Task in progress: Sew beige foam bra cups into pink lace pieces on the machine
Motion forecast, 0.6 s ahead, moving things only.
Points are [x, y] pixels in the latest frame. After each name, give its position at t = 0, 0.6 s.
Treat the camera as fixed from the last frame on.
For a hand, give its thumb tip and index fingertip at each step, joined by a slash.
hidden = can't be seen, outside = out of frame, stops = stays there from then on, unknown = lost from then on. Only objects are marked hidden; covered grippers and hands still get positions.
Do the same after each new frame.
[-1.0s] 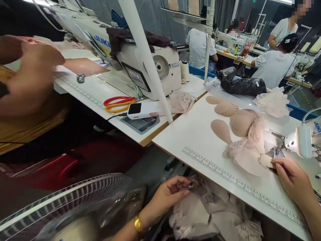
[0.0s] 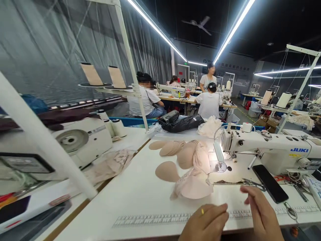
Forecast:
right hand: [246, 200]/[237, 191] [252, 223]/[242, 213]

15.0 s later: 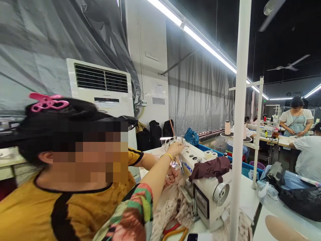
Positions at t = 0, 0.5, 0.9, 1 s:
left hand: [183, 143]/[180, 142] [171, 171]/[168, 168] [186, 186]/[182, 185] [189, 210]/[186, 207]

